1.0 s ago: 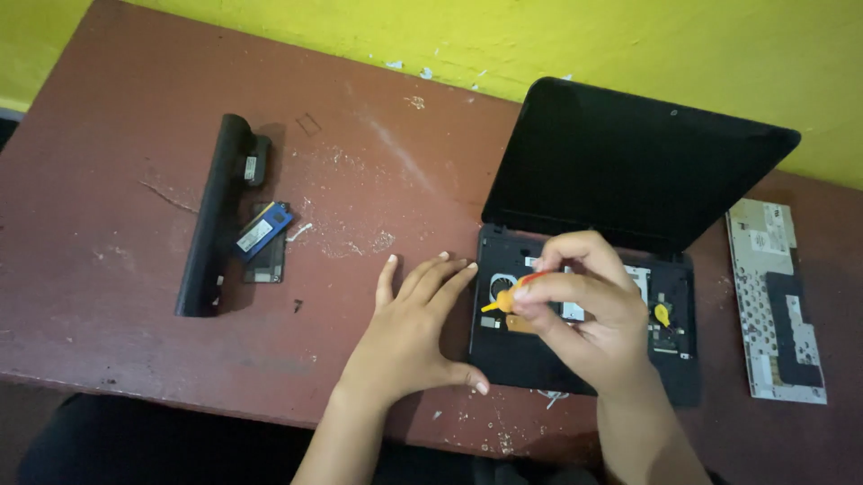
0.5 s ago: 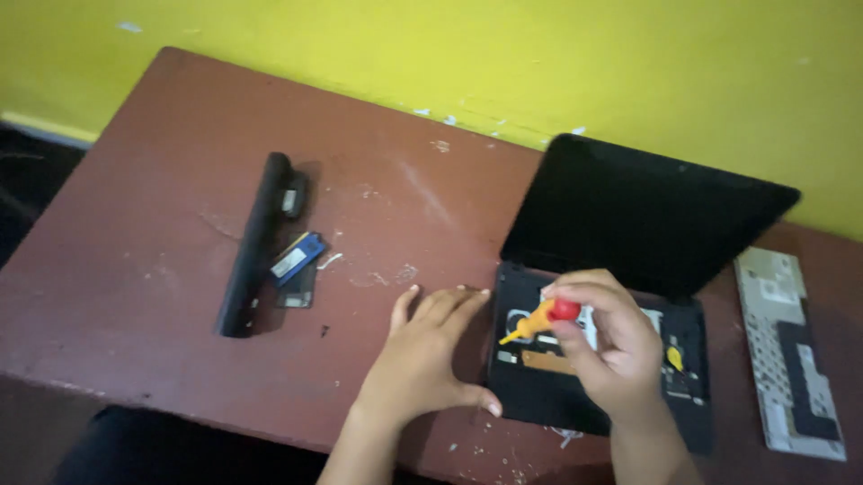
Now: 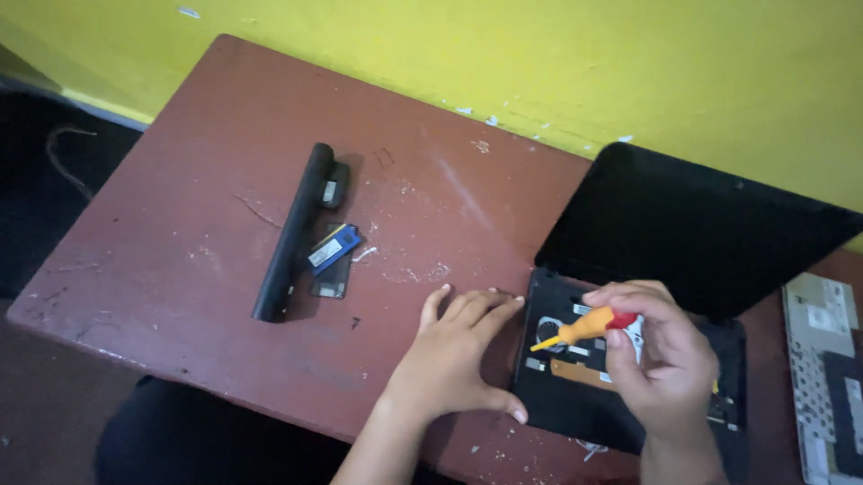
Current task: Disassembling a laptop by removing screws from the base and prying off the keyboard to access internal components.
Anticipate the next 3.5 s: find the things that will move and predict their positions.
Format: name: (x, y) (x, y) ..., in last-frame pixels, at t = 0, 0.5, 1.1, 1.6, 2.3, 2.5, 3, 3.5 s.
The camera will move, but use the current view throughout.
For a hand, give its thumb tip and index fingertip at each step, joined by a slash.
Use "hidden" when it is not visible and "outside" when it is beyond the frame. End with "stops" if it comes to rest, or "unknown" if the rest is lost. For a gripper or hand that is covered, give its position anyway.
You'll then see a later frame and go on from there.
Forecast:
yellow-orange screwdriver with red cap: (587, 326) (583, 335) (576, 358) (587, 339) (606, 334) (620, 336) (684, 345) (724, 355)
left hand: (522, 426)/(519, 302) (526, 437)/(522, 311) (526, 426)/(519, 326) (533, 409)/(525, 320) (525, 384)/(529, 332) (529, 370)/(530, 339) (366, 318)/(373, 308) (348, 328)/(358, 313)
right hand: (614, 326)/(610, 306) (607, 333)/(590, 309) (585, 348)/(585, 328) (596, 339)/(604, 306) (619, 337)/(648, 309) (634, 339)/(673, 314) (718, 351)/(772, 350) (745, 358)/(819, 333)

